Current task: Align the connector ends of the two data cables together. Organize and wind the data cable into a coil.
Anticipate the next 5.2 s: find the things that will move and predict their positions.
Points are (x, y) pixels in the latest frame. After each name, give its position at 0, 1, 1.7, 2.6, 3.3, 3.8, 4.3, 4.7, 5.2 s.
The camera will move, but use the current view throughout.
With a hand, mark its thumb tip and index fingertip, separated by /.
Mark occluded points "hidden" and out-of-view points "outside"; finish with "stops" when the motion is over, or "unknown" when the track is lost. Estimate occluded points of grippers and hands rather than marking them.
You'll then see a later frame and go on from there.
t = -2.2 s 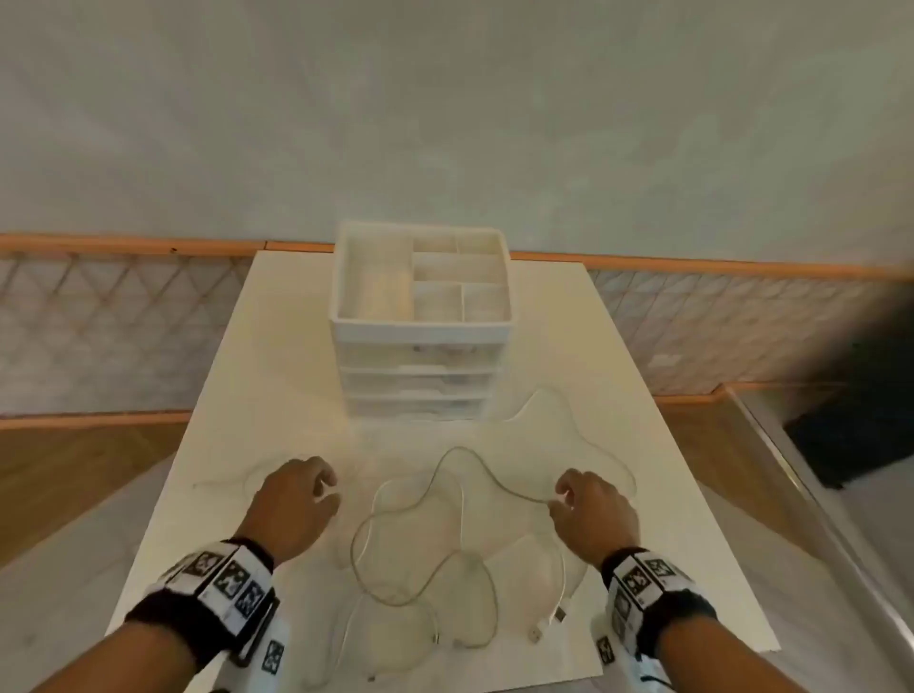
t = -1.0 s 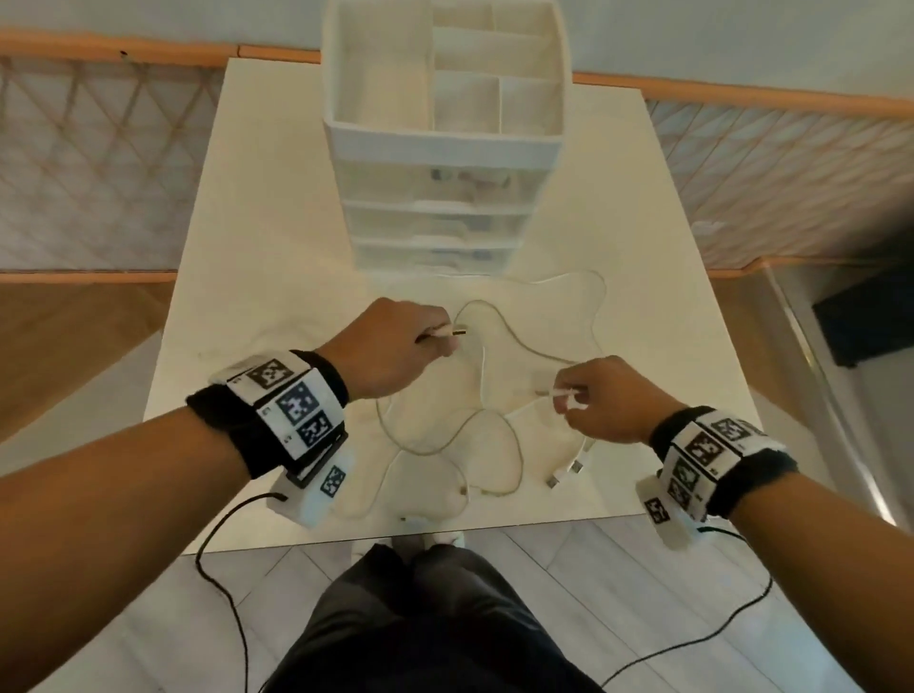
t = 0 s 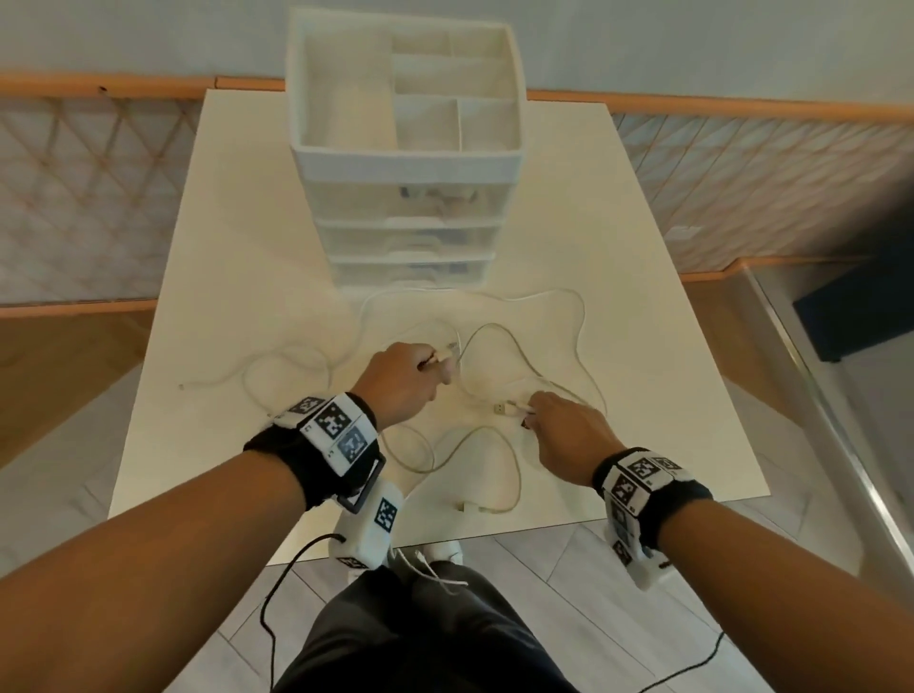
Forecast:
bunch of white data cables: (471, 386) (417, 289) (401, 315) (396, 377) (430, 228) (378, 80) (388, 167) (424, 241) (452, 320)
left hand: (450, 355)/(445, 382) (406, 252)/(437, 257) (407, 272)/(431, 287) (401, 248)/(390, 272) (415, 136)/(379, 180) outside outside/(168, 42) (226, 149)/(239, 193) (400, 287)/(386, 320)
right hand: (532, 418)/(537, 420) (429, 308)/(428, 331) (415, 292)/(409, 328) (380, 340)/(382, 261) (411, 219)/(419, 198) (558, 241)/(556, 262) (570, 296)/(580, 270) (569, 236)/(600, 228) (584, 123)/(548, 145)

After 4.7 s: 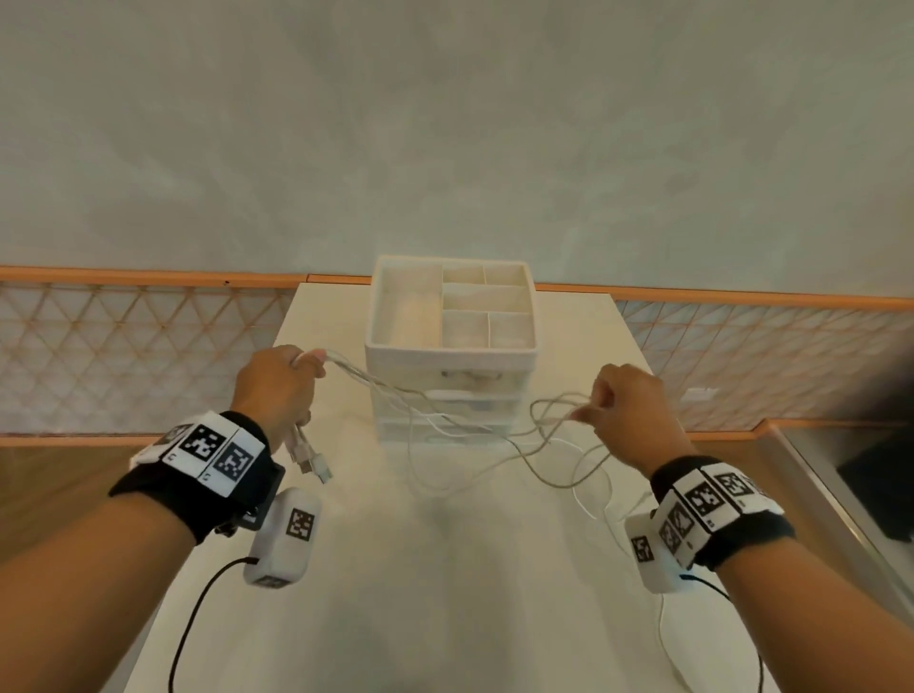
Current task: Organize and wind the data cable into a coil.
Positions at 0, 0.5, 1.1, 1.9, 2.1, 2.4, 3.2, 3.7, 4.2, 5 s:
bunch of white data cables: (457, 419) (478, 485) (463, 422) (374, 369) (395, 431) (376, 439) (402, 424) (417, 438) (401, 393) (428, 441)
left hand: (321, 347)/(324, 377) (435, 450)/(421, 478) (426, 356)/(429, 393) (415, 337)/(409, 371) (399, 317)/(406, 371) (421, 335)/(406, 393) (446, 343)/(463, 388) (475, 399)/(462, 461) (441, 345)/(444, 381) (477, 486)/(477, 454)
right hand: (575, 413)/(599, 409) (576, 342)/(550, 356) (520, 433)/(533, 370) (430, 377)/(402, 379) (409, 429)/(391, 430) (425, 457)/(443, 480) (425, 417)/(413, 444) (445, 427)/(453, 455) (454, 405)/(433, 392) (449, 435)/(453, 461)

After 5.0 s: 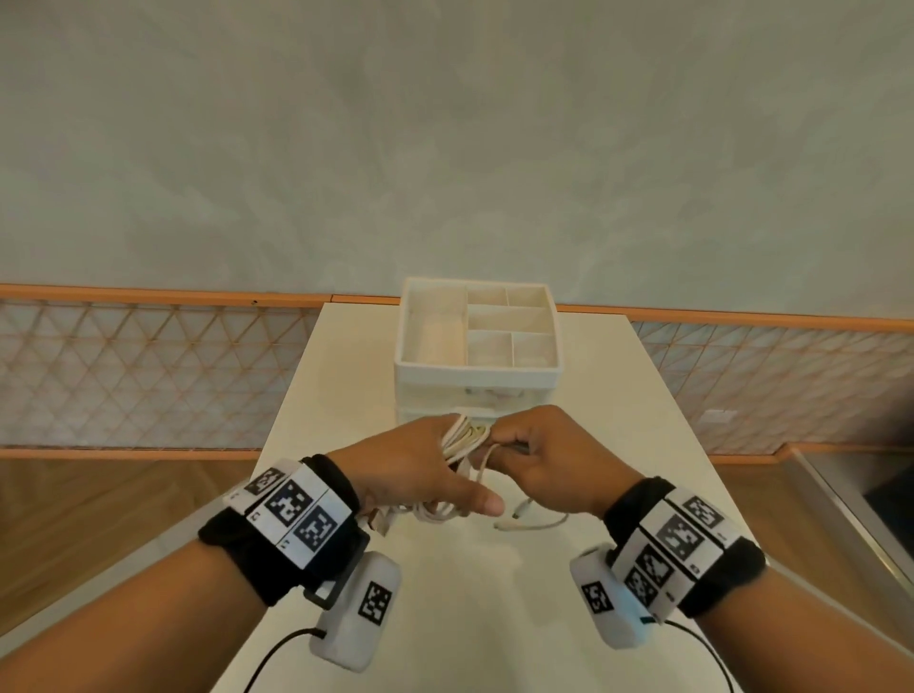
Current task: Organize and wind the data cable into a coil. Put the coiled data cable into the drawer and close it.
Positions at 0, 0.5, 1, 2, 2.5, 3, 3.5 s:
bunch of white data cables: (461, 454) (432, 403) (417, 422) (460, 416) (506, 470) (511, 472) (484, 431)
translucent plastic drawer: (471, 413) (471, 413) (471, 413) (471, 413) (471, 413) (470, 419) (455, 450)
left hand: (510, 499)/(508, 468) (477, 377)/(464, 394) (458, 375)/(439, 411) (496, 402)/(511, 407) (505, 467)/(499, 449) (479, 412)/(480, 422) (467, 470)/(482, 485)
right hand: (480, 450)/(486, 475) (488, 420)/(464, 405) (469, 455)/(447, 455) (453, 479)/(437, 420) (497, 498)/(504, 485) (512, 499)/(521, 479) (500, 454)/(487, 424)

